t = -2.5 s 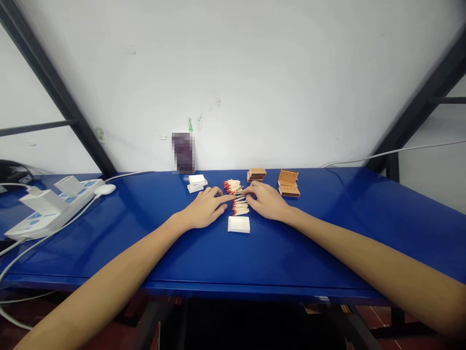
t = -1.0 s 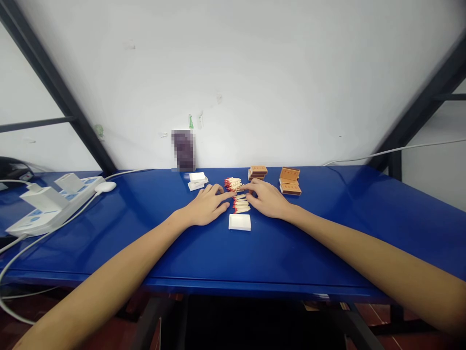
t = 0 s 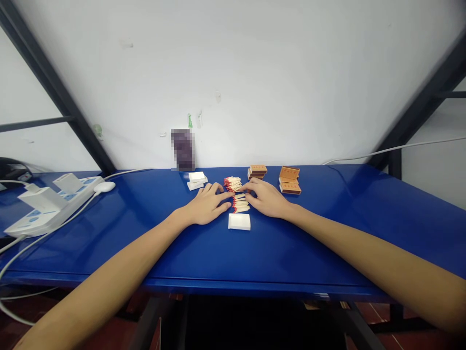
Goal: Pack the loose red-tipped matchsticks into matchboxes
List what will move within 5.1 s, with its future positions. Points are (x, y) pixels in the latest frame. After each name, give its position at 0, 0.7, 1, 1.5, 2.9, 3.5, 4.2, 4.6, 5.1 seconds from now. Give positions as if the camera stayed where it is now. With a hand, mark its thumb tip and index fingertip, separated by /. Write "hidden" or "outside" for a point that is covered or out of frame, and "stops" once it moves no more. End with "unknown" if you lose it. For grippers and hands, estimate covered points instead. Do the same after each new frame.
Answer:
right hand: (247, 193)/(239, 192) (246, 193)/(240, 194) (245, 194)/(239, 196) (246, 194)/(239, 195) (247, 192)/(240, 195) (247, 192)/(242, 199) (251, 190)/(248, 198) stops

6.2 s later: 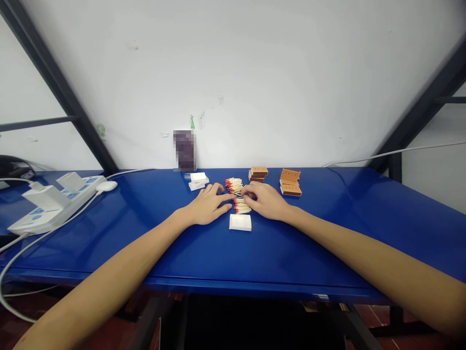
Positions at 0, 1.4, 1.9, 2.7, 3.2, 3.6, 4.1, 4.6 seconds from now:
left hand: (232, 205)/(237, 198) (230, 200)/(231, 201) (225, 199)/(229, 193) (226, 201)/(231, 193) (226, 201)/(233, 194) (226, 201)/(233, 194) (226, 201)/(233, 191) (226, 202)/(232, 196)

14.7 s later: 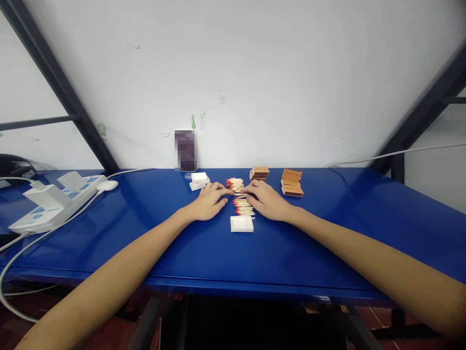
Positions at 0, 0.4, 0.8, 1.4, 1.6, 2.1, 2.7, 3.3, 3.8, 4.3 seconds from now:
white matchbox tray: (242, 224) (242, 224) (242, 224) (242, 224) (242, 224) (242, 224) (242, 224) (241, 236) (242, 228) (243, 228)
left hand: (227, 199)/(235, 195) (226, 199)/(236, 195) (226, 199)/(236, 195) (224, 200)/(235, 197) (224, 200)/(235, 197) (225, 200)/(234, 196) (239, 209)/(239, 203) (242, 234)/(237, 209) (242, 224)/(237, 204) (243, 225)/(236, 207)
right hand: (247, 194)/(238, 193) (249, 194)/(240, 192) (249, 194)/(242, 195) (249, 195)/(241, 195) (249, 195)/(241, 195) (249, 195)/(241, 196) (247, 194)/(242, 199) (246, 223)/(234, 194) (243, 216)/(236, 197) (243, 213)/(236, 198)

